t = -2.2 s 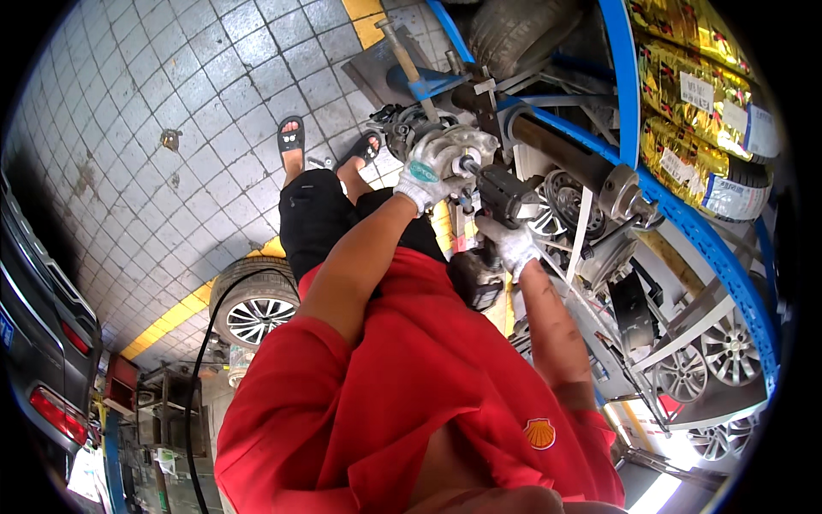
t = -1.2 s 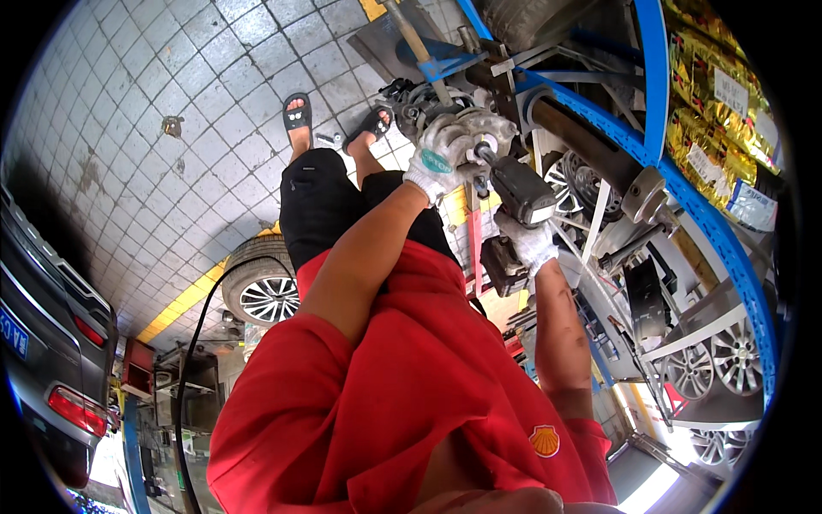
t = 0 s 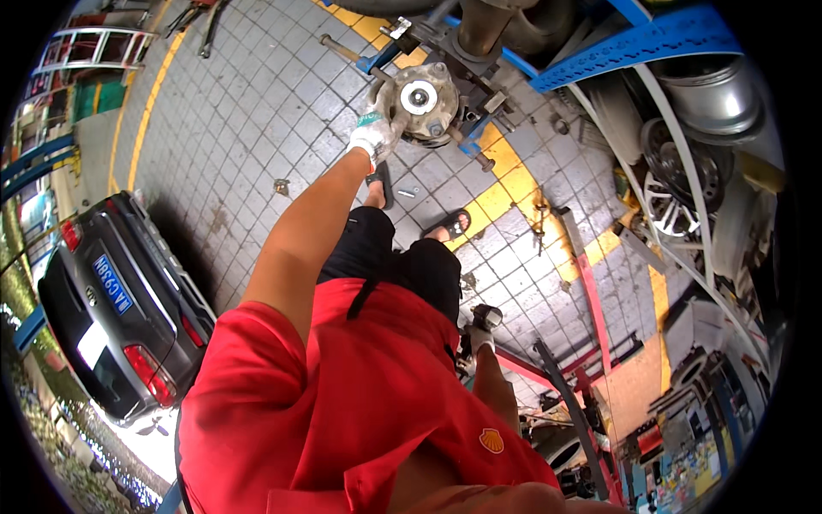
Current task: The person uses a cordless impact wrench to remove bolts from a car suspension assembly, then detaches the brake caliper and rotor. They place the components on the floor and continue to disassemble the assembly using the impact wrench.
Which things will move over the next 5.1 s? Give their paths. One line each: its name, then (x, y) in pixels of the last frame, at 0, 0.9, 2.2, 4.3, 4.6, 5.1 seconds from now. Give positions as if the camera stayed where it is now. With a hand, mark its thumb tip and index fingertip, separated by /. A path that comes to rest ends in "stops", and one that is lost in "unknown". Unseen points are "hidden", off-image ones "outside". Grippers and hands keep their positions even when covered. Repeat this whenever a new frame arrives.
black cordless impact wrench: (484, 321) (502, 193) stops
left hand: (408, 131)/(393, 126) (400, 125)/(380, 95) (416, 120)/(411, 97) (427, 131)/(414, 102) (426, 130)/(414, 104) (329, 200)/(328, 191)
right hand: (465, 327)/(466, 328) (506, 207)/(509, 191) (459, 103)/(456, 97) (441, 135)/(466, 108) (438, 130)/(465, 108) (441, 119)/(464, 98)

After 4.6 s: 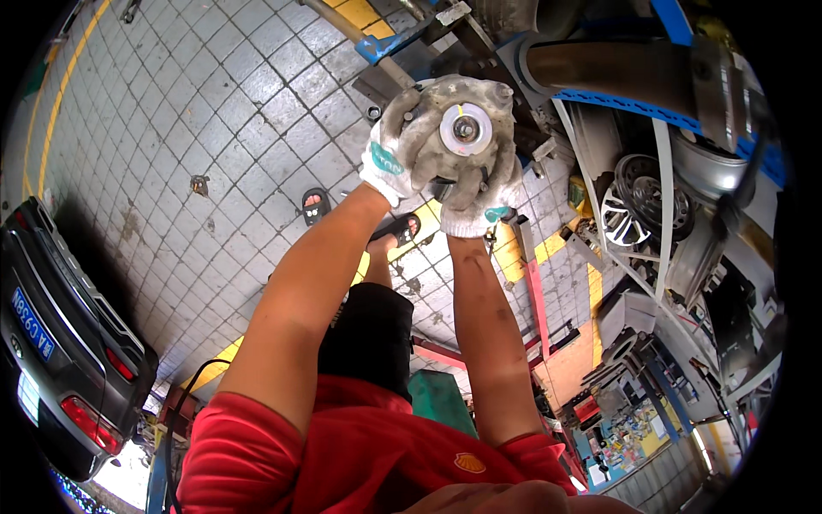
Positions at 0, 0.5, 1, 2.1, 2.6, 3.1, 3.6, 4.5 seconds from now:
suspension strut assembly with coil spring: (460, 131) (441, 122) (453, 130) (454, 127) (439, 125) (421, 118) (412, 119) (420, 133)
metal crank handle bar: hidden (753, 160) (753, 160) (769, 172) (730, 158) hidden hidden hidden
left hand: (445, 157)/(440, 118) (276, 228)/(270, 211) (250, 268)/(251, 267) (436, 99)/(416, 103) (413, 99)/(410, 102) (399, 109)/(392, 107) (385, 110)/(379, 118) (395, 110)/(388, 113)
right hand: (467, 162)/(512, 142) (476, 149)/(514, 128) (504, 149)/(531, 136) (722, 192)/(707, 144) (708, 202)/(703, 170) unknown

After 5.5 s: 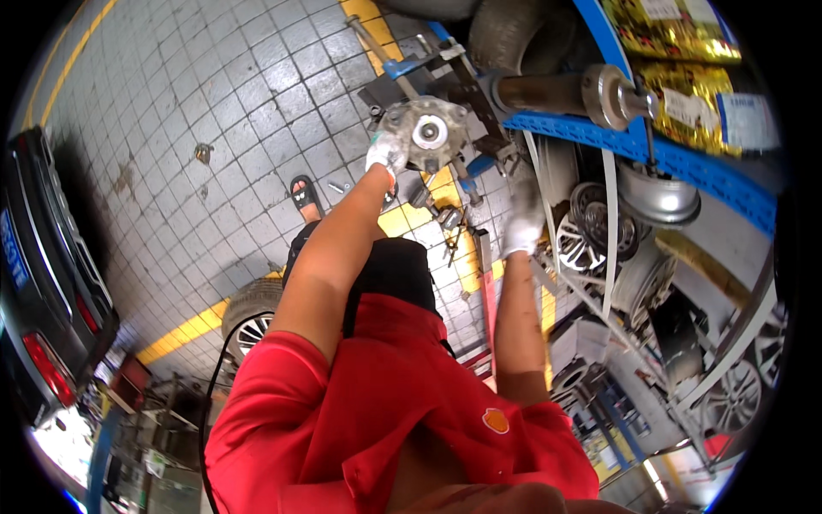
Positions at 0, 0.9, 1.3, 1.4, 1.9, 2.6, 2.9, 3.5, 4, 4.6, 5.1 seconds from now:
black cordless impact wrench: (433, 206) (433, 206) (433, 206) (433, 206) (433, 206) (433, 206) (440, 202) (367, 242) (361, 250) (393, 257) (350, 212)
suspension strut assembly with coil spring: (423, 135) (421, 136) (311, 173) (303, 179) (277, 190) (279, 200) (283, 193) (278, 202) (278, 202) (276, 202) (266, 238)
dark deep impact socket: hidden hidden (429, 178) (429, 178) (429, 178) (429, 178) (440, 181) (333, 220) (313, 209) hidden hidden
spring compressor head with blue clamp arms: (473, 100) (473, 100) (471, 98) (476, 96) (518, 104) (557, 79) stops
left hand: (402, 123)/(397, 139) (382, 151)/(388, 158) (301, 185)/(298, 187) (288, 187)/(280, 189) (269, 189)/(262, 198) (274, 194)/(271, 195) (273, 194)/(275, 195) (344, 212)/(350, 216) (327, 203)/(327, 207) (278, 191)/(283, 189) (243, 241)/(250, 238)
right hand: (532, 191)/(538, 182) (456, 175)/(473, 167) (454, 173)/(470, 169) (458, 174)/(475, 165) (488, 175)/(515, 165) (462, 230)/(471, 222) (439, 213)/(450, 198) (381, 239)/(374, 240) (362, 244)/(362, 234) (375, 216)/(380, 212) (444, 305)/(452, 304)

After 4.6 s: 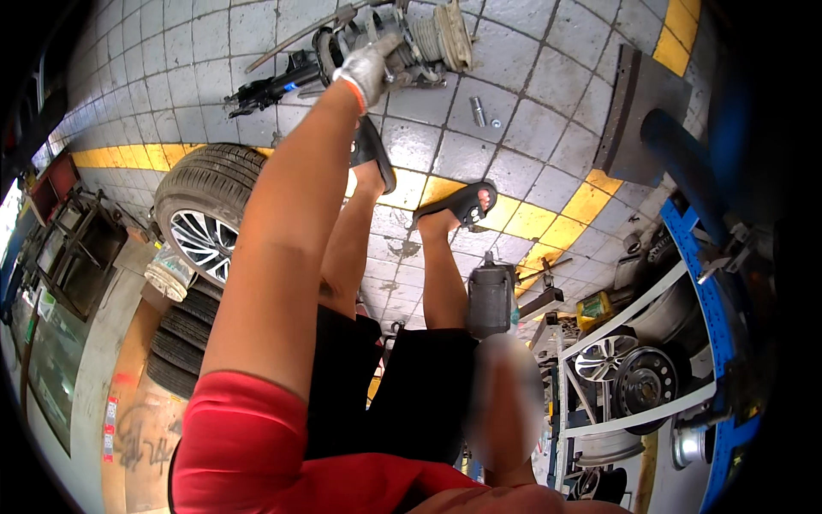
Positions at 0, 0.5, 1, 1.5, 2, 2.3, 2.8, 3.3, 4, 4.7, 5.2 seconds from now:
black cordless impact wrench: (491, 299) (581, 285) hidden hidden hidden hidden hidden hidden hidden hidden hidden
suspension strut assembly with coil spring: (365, 51) (299, 113) (128, 7) hidden hidden hidden hidden hidden hidden hidden hidden
left hand: (395, 37)/(403, 41) (245, 101)/(267, 99) (59, 78)/(82, 50) unknown
right hand: (499, 202)/(507, 198) (497, 400)/(502, 397) unknown

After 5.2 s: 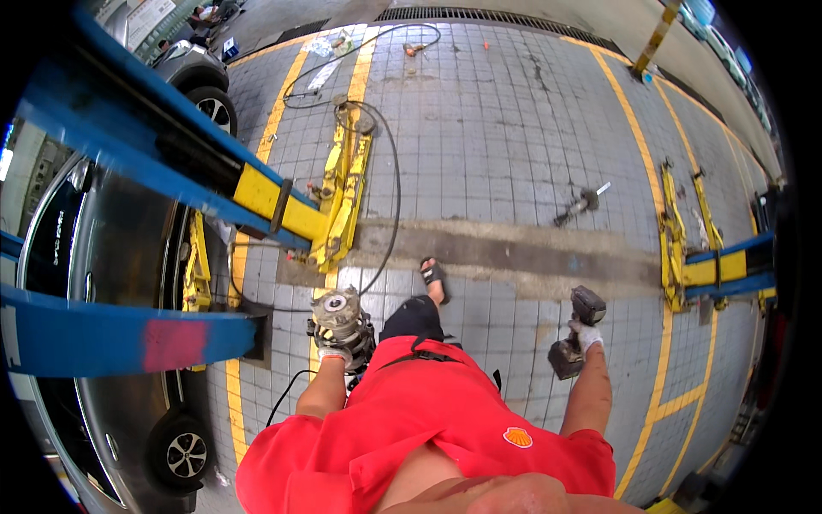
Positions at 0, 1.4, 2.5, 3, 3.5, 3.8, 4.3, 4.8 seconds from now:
black cordless impact wrench: (582, 319) outside (458, 39) (455, 39) (449, 30) (450, 32) (444, 31) (443, 34)
suspension strut assembly with coil spring: (340, 326) (417, 75) stops
left hand: (325, 333)/(335, 326) (406, 74)/(409, 78) (437, 45)/(435, 46) (438, 50)/(434, 50) (439, 38)/(437, 40) (442, 38)/(440, 39) (436, 35)/(434, 35) (437, 41)/(436, 44)
right hand: (572, 326)/(573, 330) (519, 2)/(523, 3) (459, 41)/(462, 41) (457, 42)/(458, 42) (453, 33)/(451, 33) (454, 35)/(452, 36) (449, 35)/(445, 36) (448, 37)/(443, 38)

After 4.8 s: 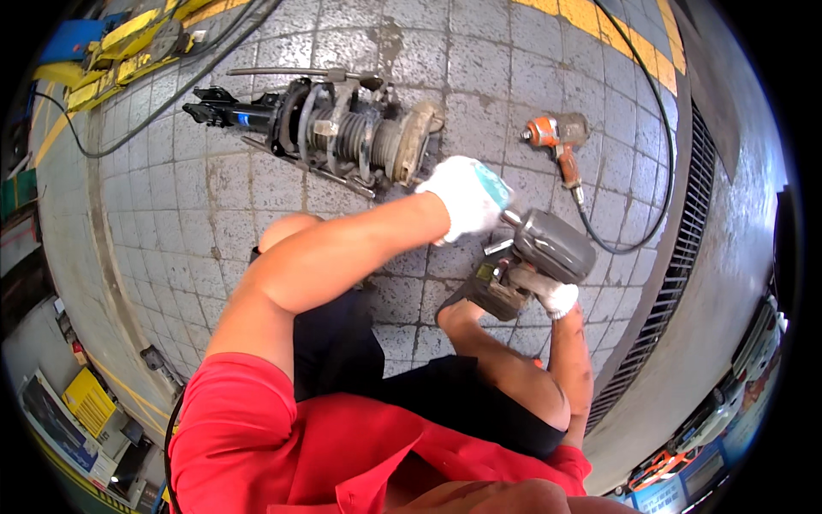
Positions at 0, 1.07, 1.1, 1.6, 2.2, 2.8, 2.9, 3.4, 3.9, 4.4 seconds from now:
black cordless impact wrench: (543, 256) (491, 151) (493, 148) (483, 140) (483, 142) (484, 144) (484, 143) (486, 143) (486, 143) (492, 138)
long chrome socket: (507, 216) (432, 100) (433, 98) (419, 95) (417, 93) (420, 96) stops
left hand: (491, 215)/(484, 207) (338, 136)/(304, 103) (338, 136)/(304, 104) (341, 145)/(330, 134) (342, 133)/(325, 120) (348, 114)/(335, 123) stops
right hand: (515, 275)/(519, 247) (481, 152)/(470, 150) (482, 150)/(470, 148) (475, 145)/(471, 148) (475, 145)/(472, 146) (475, 145)/(470, 147) (476, 144)/(470, 148) (480, 144)/(472, 146) (481, 143)/(475, 147) (488, 134)/(470, 142)

